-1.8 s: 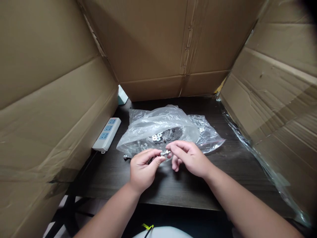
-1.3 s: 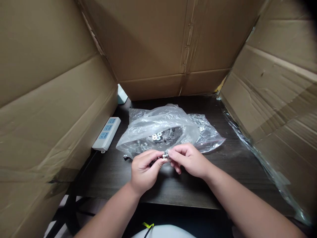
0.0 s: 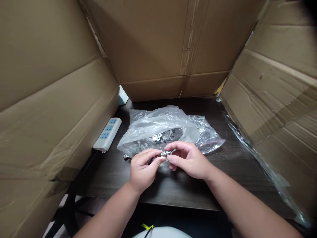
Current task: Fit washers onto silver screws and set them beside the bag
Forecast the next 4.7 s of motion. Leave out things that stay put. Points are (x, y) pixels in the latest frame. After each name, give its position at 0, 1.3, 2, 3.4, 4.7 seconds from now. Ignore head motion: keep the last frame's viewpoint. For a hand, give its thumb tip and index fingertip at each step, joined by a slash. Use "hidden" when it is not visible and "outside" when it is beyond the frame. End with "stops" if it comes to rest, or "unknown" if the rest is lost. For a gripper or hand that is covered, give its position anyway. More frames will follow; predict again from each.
right hand: (167, 157)/(165, 152) (167, 157)/(167, 158) (168, 158)/(167, 152) (168, 155)/(166, 152) (168, 158)/(167, 158)

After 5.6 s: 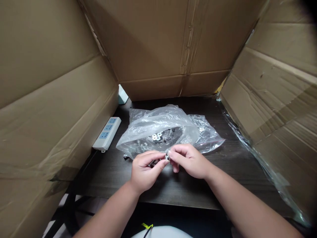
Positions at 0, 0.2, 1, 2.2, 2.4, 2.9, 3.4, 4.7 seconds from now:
right hand: (168, 153)/(171, 164) (169, 148)/(169, 157) (169, 151)/(167, 154) (167, 157)/(168, 160) (168, 151)/(172, 163) (167, 158)/(165, 156) (166, 153)/(173, 166) (167, 156)/(168, 158)

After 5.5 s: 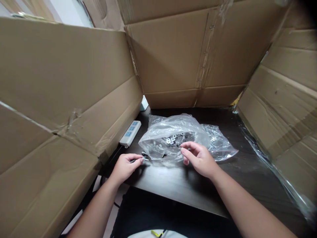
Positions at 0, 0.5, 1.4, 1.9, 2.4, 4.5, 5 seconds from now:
silver screw: hidden hidden (178, 154) (182, 149) (163, 150) (161, 156) (165, 149)
left hand: (144, 158)/(145, 157) (138, 152)/(139, 155) (175, 151)/(178, 148) (182, 153)/(183, 157) (162, 152)/(163, 151) (160, 156)/(160, 162) (161, 151)/(165, 152)
right hand: (181, 150)/(180, 149) (181, 151)/(180, 150) (185, 155)/(178, 152) (183, 151)/(180, 147) (174, 143)/(169, 143) (175, 133)/(173, 132) (180, 144)/(177, 142)

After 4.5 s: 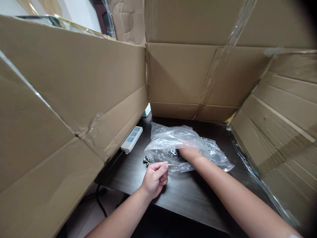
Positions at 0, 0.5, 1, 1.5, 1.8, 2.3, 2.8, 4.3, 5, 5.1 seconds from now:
silver screw: (169, 165) (174, 158) (185, 154) (185, 156) (185, 155) (185, 156) (185, 157) stops
small metal washer: hidden (184, 153) (190, 154) (189, 155) (187, 156) (187, 157) stops
left hand: (168, 165)/(166, 172) (171, 160)/(173, 161) (183, 155)/(185, 153) (184, 157)/(185, 156) (183, 157)/(185, 157) (183, 157)/(187, 157) (183, 159)/(187, 158) stops
right hand: (178, 143)/(175, 141) (186, 154)/(183, 152) (190, 157)/(189, 154) (189, 158)/(188, 154) (189, 158)/(187, 154) (190, 159)/(186, 154) (191, 158)/(186, 154) (191, 158)/(188, 162) (190, 161)/(188, 159) (191, 161)/(188, 163)

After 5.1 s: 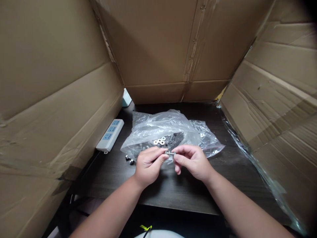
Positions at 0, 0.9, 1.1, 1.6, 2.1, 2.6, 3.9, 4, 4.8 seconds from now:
right hand: (174, 156)/(173, 158) (176, 150)/(175, 162) (178, 145)/(171, 154) (174, 154)/(173, 157) (174, 158)/(173, 149) (179, 144)/(172, 158) (173, 154)/(173, 161) (176, 147)/(175, 161) (179, 146)/(172, 153)

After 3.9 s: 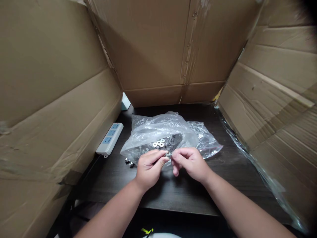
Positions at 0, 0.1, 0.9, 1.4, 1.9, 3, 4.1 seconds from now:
right hand: (171, 155)/(172, 162) (174, 149)/(173, 163) (176, 147)/(171, 155) (171, 156)/(172, 159) (172, 159)/(171, 149) (178, 145)/(175, 160) (171, 159)/(171, 156)

